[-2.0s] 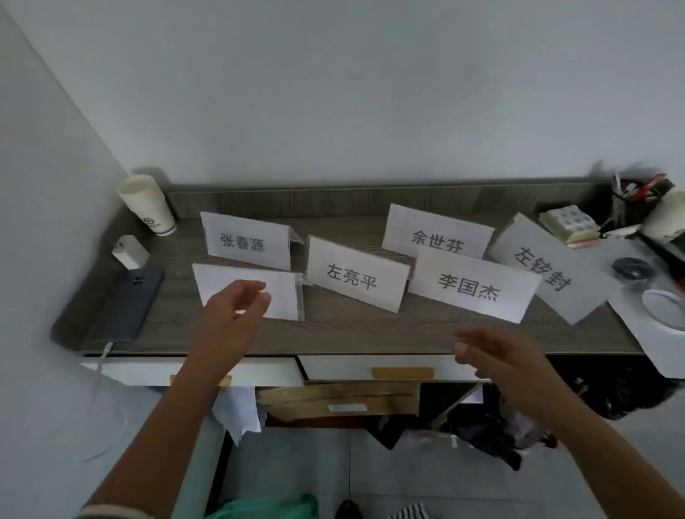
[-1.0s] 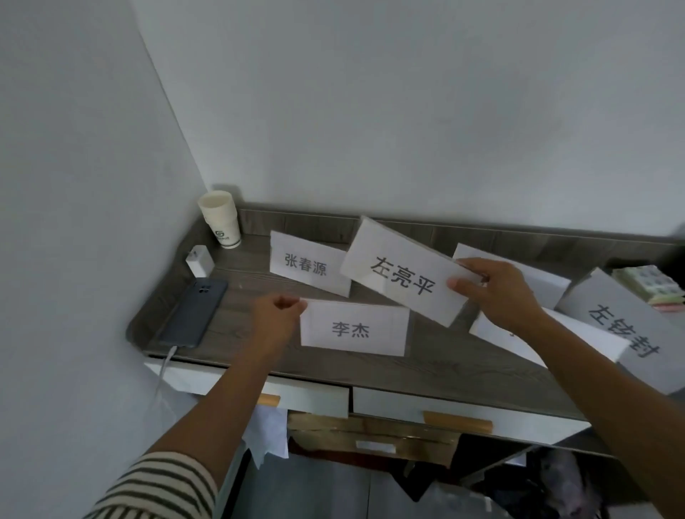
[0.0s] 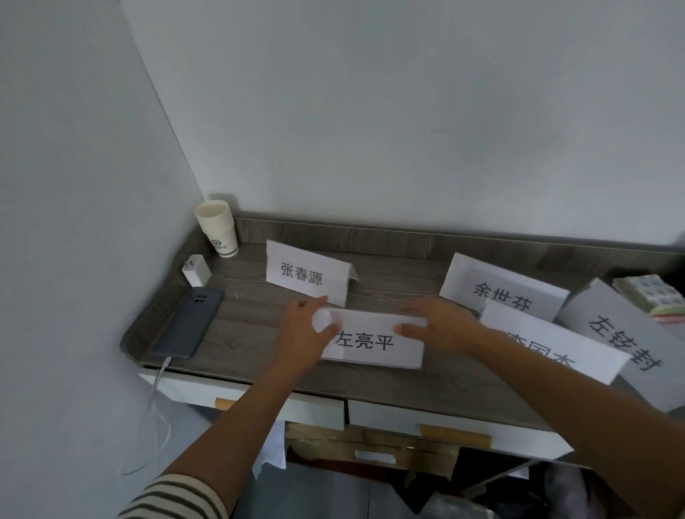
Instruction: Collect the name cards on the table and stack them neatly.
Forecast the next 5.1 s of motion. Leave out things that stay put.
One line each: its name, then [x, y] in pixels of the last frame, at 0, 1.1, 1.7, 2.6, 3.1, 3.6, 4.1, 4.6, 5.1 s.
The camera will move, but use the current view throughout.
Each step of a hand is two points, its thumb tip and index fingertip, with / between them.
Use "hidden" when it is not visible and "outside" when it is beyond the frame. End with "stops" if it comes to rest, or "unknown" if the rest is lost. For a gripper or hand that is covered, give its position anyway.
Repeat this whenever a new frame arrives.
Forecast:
name card 张春源: [308, 273] [373, 317] [402, 323] hidden hidden hidden hidden hidden hidden
name card 李国杰: [551, 345] [551, 345] [551, 345] [423, 325] [434, 325] [484, 328] hidden hidden hidden
name card 余世芬: [503, 291] [503, 291] [503, 291] [503, 291] [503, 291] [550, 239] [505, 318] [499, 328] hidden
name card 左铉封: [626, 342] [626, 342] [626, 342] [626, 342] [626, 342] [626, 342] [626, 342] [631, 343] [504, 317]
left hand: [337, 322]/[324, 296] [297, 288]/[311, 290] [355, 275]/[361, 274] [375, 260]/[390, 267] [391, 272]/[400, 279] [438, 269]/[449, 282] [456, 252]/[452, 268] [459, 269]/[465, 291] [435, 255]/[462, 281]
right hand: [395, 325]/[400, 304] [422, 284]/[408, 279] [464, 294]/[477, 275] [409, 293]/[405, 275] [518, 291]/[537, 269] [601, 239]/[601, 226] [551, 308]/[538, 302] [658, 352]/[671, 356] [562, 302]/[550, 283]

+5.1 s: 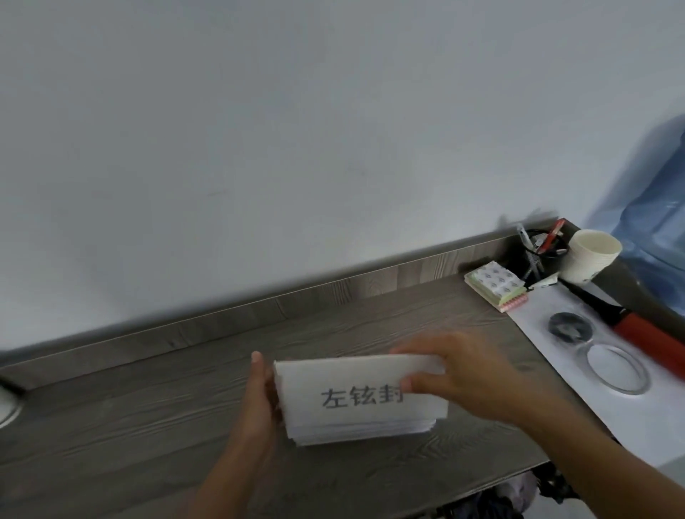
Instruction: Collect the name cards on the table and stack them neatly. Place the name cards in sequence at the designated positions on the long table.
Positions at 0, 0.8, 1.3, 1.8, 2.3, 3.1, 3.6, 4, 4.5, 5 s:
name card 左铉封: [361, 394] [357, 386] [364, 374] outside hidden hidden hidden hidden hidden hidden
left hand: [259, 350]/[307, 362] [298, 362]/[308, 361] [299, 330]/[313, 341] [498, 458]/[510, 466] unknown
right hand: [399, 378]/[385, 350] [423, 368]/[406, 353] [446, 339]/[420, 334] outside unknown

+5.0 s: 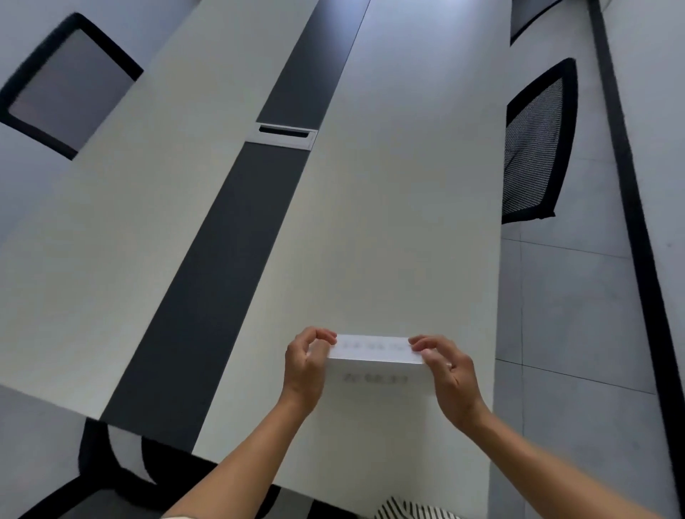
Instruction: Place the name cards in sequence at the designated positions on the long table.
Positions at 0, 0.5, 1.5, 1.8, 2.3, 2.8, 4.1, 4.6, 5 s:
name card 左铉封: [375, 366] [373, 367] [173, 361] [194, 304] [219, 233] [220, 222] [229, 225] stops
left hand: [328, 345]/[338, 349] [331, 373]/[326, 340] [89, 400]/[90, 384] [147, 348]/[134, 330] [152, 348]/[144, 337] [152, 349]/[144, 338] [199, 468]/[213, 453] [324, 384]/[320, 334] [313, 371]/[315, 346]
right hand: [425, 352]/[409, 353] [411, 383]/[412, 348] [189, 371]/[196, 344] [210, 310]/[216, 289] [232, 238]/[240, 211] [235, 227]/[229, 199] [353, 491]/[360, 475] [414, 381]/[432, 338] [423, 373]/[424, 335]

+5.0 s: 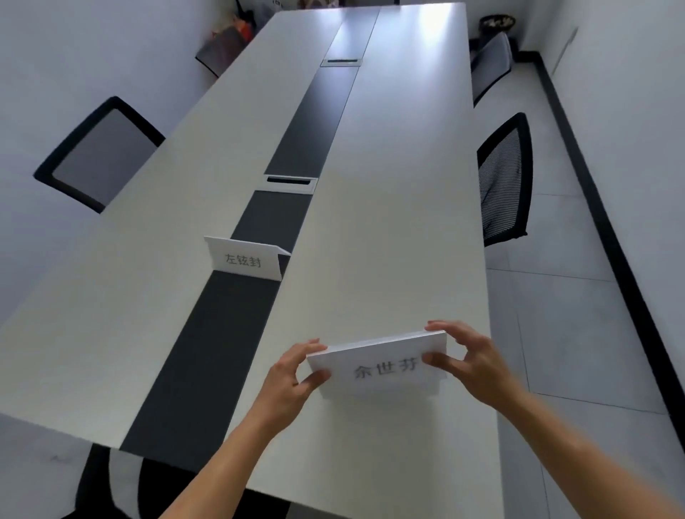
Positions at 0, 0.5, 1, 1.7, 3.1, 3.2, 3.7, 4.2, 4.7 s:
name card 李国杰: hidden [408, 384] [382, 382] outside outside outside outside outside outside
name card 余世芬: [380, 365] [331, 416] [279, 454] outside outside outside outside outside outside
left hand: [329, 369]/[329, 348] [282, 431]/[277, 413] [219, 487]/[222, 465] outside unknown
right hand: [424, 357]/[423, 330] [417, 359]/[420, 321] [416, 379]/[417, 343] outside/[251, 490] outside outside outside outside outside

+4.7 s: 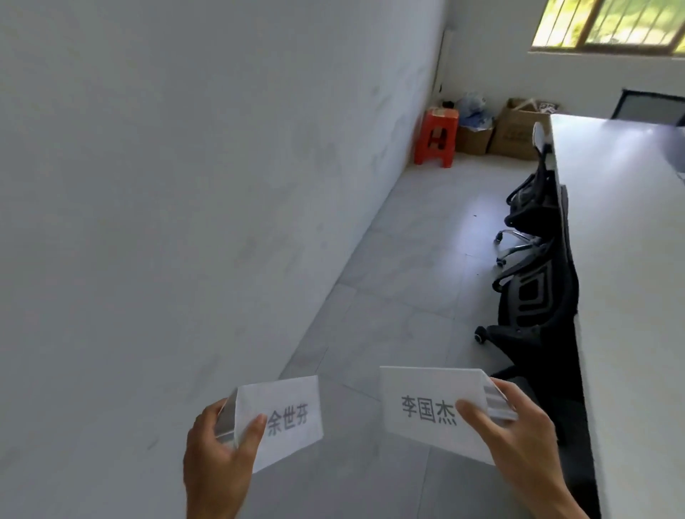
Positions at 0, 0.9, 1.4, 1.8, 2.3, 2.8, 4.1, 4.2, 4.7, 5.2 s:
name card 李国杰: [435, 411] [520, 199] [565, 164] [643, 177] [684, 182] outside outside outside outside outside
name card 余世芬: [278, 421] [428, 214] [501, 152] [579, 143] [647, 146] outside [676, 216] [674, 215] [666, 204] [640, 174]
left hand: [267, 417]/[238, 403] [423, 213]/[413, 201] [499, 150]/[494, 141] [576, 135]/[580, 124] [649, 131]/[649, 129] outside/[677, 189] [676, 197]/[668, 202] [675, 197]/[667, 201] [663, 187]/[662, 188] [629, 154]/[627, 159]
right hand: [454, 411]/[470, 390] [530, 223]/[545, 214] [580, 185]/[593, 179] [655, 198]/[672, 195] outside outside outside outside outside [680, 184]/[676, 199]

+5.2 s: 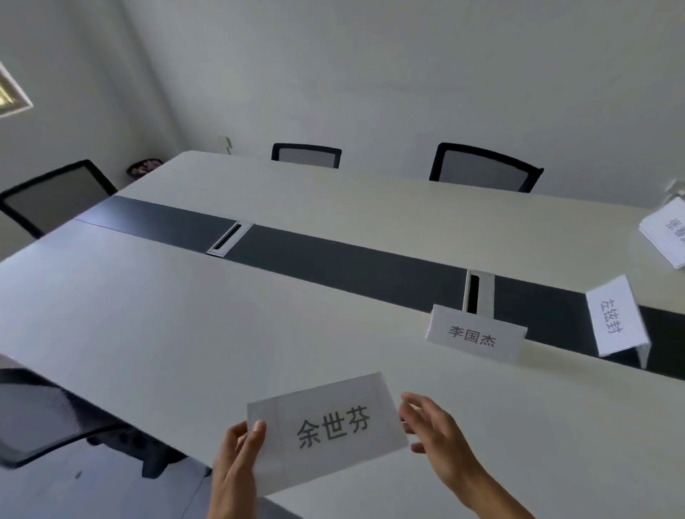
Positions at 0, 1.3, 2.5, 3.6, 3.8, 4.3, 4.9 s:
name card 余世芬: [327, 430] outside outside [143, 238] [134, 232] [138, 235] [101, 233]
left hand: [261, 422]/[267, 423] outside outside [85, 292]/[93, 287] [84, 291]/[93, 286] [84, 292]/[93, 286] [47, 292]/[55, 294]
right hand: [400, 403]/[396, 397] outside outside [174, 249]/[186, 237] [155, 252]/[168, 232] [158, 253]/[172, 234] [60, 304]/[66, 304]

